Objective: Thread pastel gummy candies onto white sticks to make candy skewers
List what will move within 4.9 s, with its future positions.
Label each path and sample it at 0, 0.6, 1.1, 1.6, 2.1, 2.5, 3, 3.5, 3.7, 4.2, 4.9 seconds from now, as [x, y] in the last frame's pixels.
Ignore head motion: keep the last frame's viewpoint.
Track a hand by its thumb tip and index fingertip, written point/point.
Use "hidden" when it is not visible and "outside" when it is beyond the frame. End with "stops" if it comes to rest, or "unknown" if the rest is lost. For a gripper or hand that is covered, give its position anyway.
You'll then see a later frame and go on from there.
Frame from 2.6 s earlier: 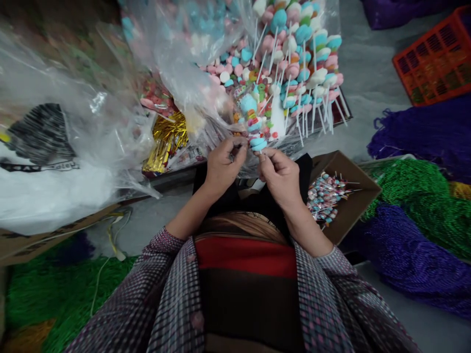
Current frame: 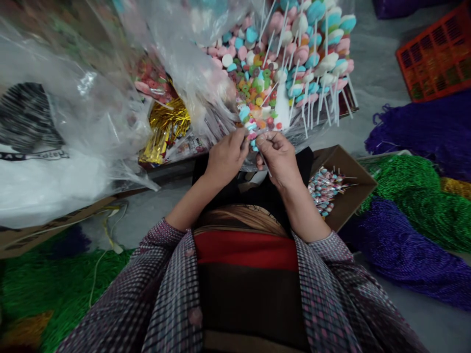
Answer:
pastel candy skewer on a white stick: [251, 130] [251, 130] [254, 128] [252, 128] [252, 129] [252, 128] [249, 128] [249, 126] [259, 122] [243, 128] [241, 125]
clear printed candy wrapper: [247, 122] [247, 121] [249, 120] [247, 119] [247, 120] [246, 120] [244, 118] [244, 118] [252, 109] [234, 110] [228, 105]
left hand: [249, 140]/[247, 135] [246, 137]/[244, 140] [254, 137]/[252, 131] [247, 140]/[247, 138] [247, 140]/[244, 145] [248, 141]/[248, 144] [248, 141]/[249, 143] [247, 138]/[247, 140] [239, 125]/[247, 118] [246, 117]/[250, 108] [209, 79]/[239, 83]
right hand: [256, 135]/[260, 141] [255, 136]/[259, 140] [258, 136]/[262, 139] [258, 136]/[259, 141] [257, 135]/[260, 141] [254, 142]/[254, 142] [254, 146]/[252, 138] [255, 141]/[256, 137] [264, 131]/[263, 129] [265, 139]/[259, 131] [253, 153]/[249, 158]

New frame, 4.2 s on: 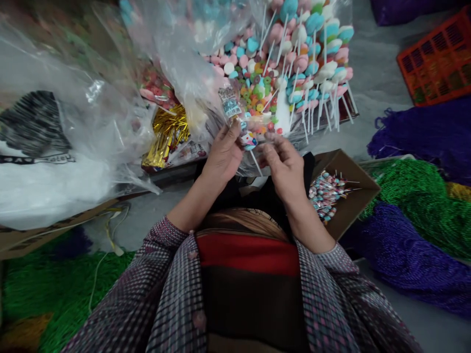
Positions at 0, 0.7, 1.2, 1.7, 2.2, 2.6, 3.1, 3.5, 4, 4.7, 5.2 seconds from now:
pastel candy skewer on a white stick: [244, 133] [242, 131] [259, 140] [260, 150] [262, 156] [253, 145] [240, 138] [241, 139] [248, 143] [272, 160] [266, 159]
clear printed candy wrapper: [235, 116] [230, 112] [236, 107] [237, 115] [247, 122] [236, 115] [218, 111] [208, 102] [199, 99] [221, 118] [220, 120]
left hand: [246, 122]/[251, 114] [211, 88]/[240, 91] [189, 33]/[213, 26] [245, 86]/[263, 84] [261, 103]/[270, 117] [239, 90]/[253, 97] [186, 68]/[216, 49] [166, 39]/[200, 26] [156, 52]/[182, 24] [174, 70]/[223, 56] [180, 80]/[220, 62]
right hand: [265, 144]/[260, 137] [254, 158]/[250, 163] [278, 177]/[266, 171] [272, 183]/[264, 182] [261, 169]/[267, 183] [254, 164]/[250, 161] [264, 171]/[255, 173] [267, 174]/[257, 176] [269, 175]/[263, 171] [289, 196]/[278, 191] [288, 194]/[277, 187]

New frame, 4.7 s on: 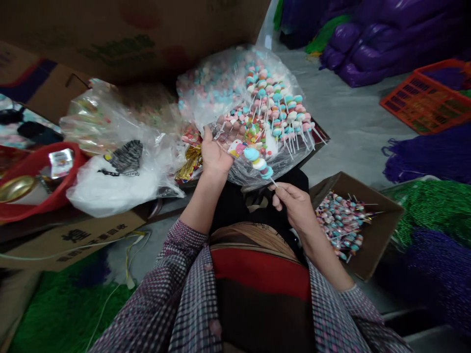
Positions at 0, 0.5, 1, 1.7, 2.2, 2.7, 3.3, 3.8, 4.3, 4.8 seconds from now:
pastel candy skewer on a white stick: [259, 164] [257, 166] [256, 165] [262, 160] [270, 159] [295, 110] [286, 121] [277, 121] [287, 111] [272, 115]
clear printed candy wrapper: [227, 142] [226, 143] [228, 143] [229, 136] [221, 134] [247, 138] [258, 151] [258, 148] stops
left hand: [204, 122]/[226, 114] [206, 126]/[225, 117] [212, 125]/[229, 118] [237, 128]/[251, 131] [229, 123]/[243, 127] unknown
right hand: [274, 186]/[269, 188] [275, 188]/[270, 187] [275, 188]/[268, 189] [277, 184]/[269, 187] [277, 186]/[273, 189] [264, 148]/[260, 148] [279, 144]/[274, 146] [276, 142]/[269, 145] [281, 135]/[274, 141] [278, 136]/[275, 136]

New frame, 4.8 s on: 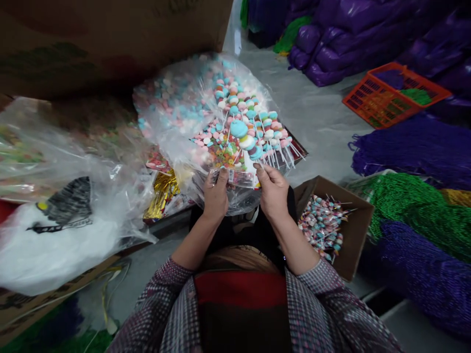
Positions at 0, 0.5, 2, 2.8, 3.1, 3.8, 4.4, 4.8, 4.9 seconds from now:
pastel candy skewer on a white stick: [247, 142] [279, 148] [261, 186] [262, 183] [263, 185] [277, 147] [249, 154] [284, 145] [276, 156]
clear printed candy wrapper: [235, 178] [211, 163] [224, 171] [228, 169] [228, 168] [238, 178] [234, 180] [218, 162] [220, 162]
left hand: [228, 166]/[226, 173] [186, 151]/[199, 156] [204, 150]/[210, 149] [209, 148]/[220, 149] [210, 152]/[222, 152] unknown
right hand: [256, 166]/[253, 164] [279, 177]/[272, 176] [288, 201]/[281, 196] [283, 202]/[276, 198] [284, 203]/[277, 200] [267, 183]/[272, 182] [252, 182]/[249, 183] [279, 183]/[273, 180] [285, 190]/[274, 186]

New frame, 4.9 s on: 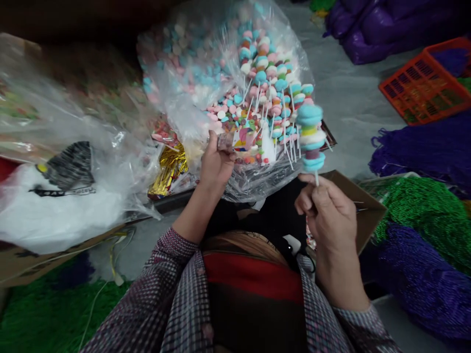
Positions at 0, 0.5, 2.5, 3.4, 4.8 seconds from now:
pastel candy skewer on a white stick: [312, 140] [280, 169] [258, 159] [254, 169] [243, 150]
clear printed candy wrapper: [235, 141] [239, 150] hidden [246, 157] [239, 144]
right hand: [315, 183]/[300, 177] [300, 196]/[292, 187] [273, 186]/[268, 182] [265, 183]/[259, 184] [262, 184]/[256, 192]

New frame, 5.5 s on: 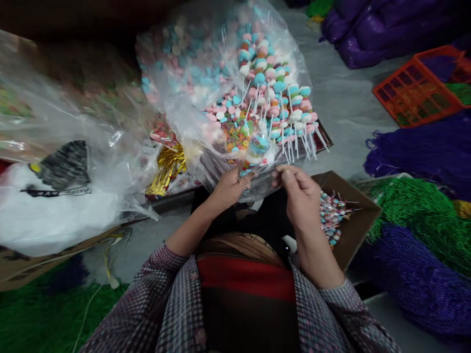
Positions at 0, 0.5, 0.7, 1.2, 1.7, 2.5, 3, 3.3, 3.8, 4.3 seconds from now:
pastel candy skewer on a white stick: [254, 157] [260, 173] [259, 175] [258, 176] [256, 176] [252, 152] [260, 150] [260, 153] [256, 152] [262, 158]
clear printed candy wrapper: [256, 150] [265, 171] [264, 174] [263, 174] [261, 173] [253, 143] [261, 143] [260, 145] [254, 144] [262, 151]
left hand: [260, 170]/[253, 178] [254, 182]/[251, 180] [252, 181]/[251, 179] [251, 181]/[259, 172] [247, 181]/[250, 180] [264, 163]/[269, 170] [259, 174]/[252, 183] [254, 179]/[253, 184] [259, 171]/[254, 172] [273, 181]/[269, 187]
right hand: [280, 171]/[271, 170] [287, 152]/[263, 160] [279, 158]/[263, 161] [272, 164]/[264, 154] [268, 159]/[261, 143] [250, 185]/[250, 180] [255, 184]/[251, 182] [256, 184]/[251, 188] [259, 183]/[253, 183] [254, 186]/[249, 197]

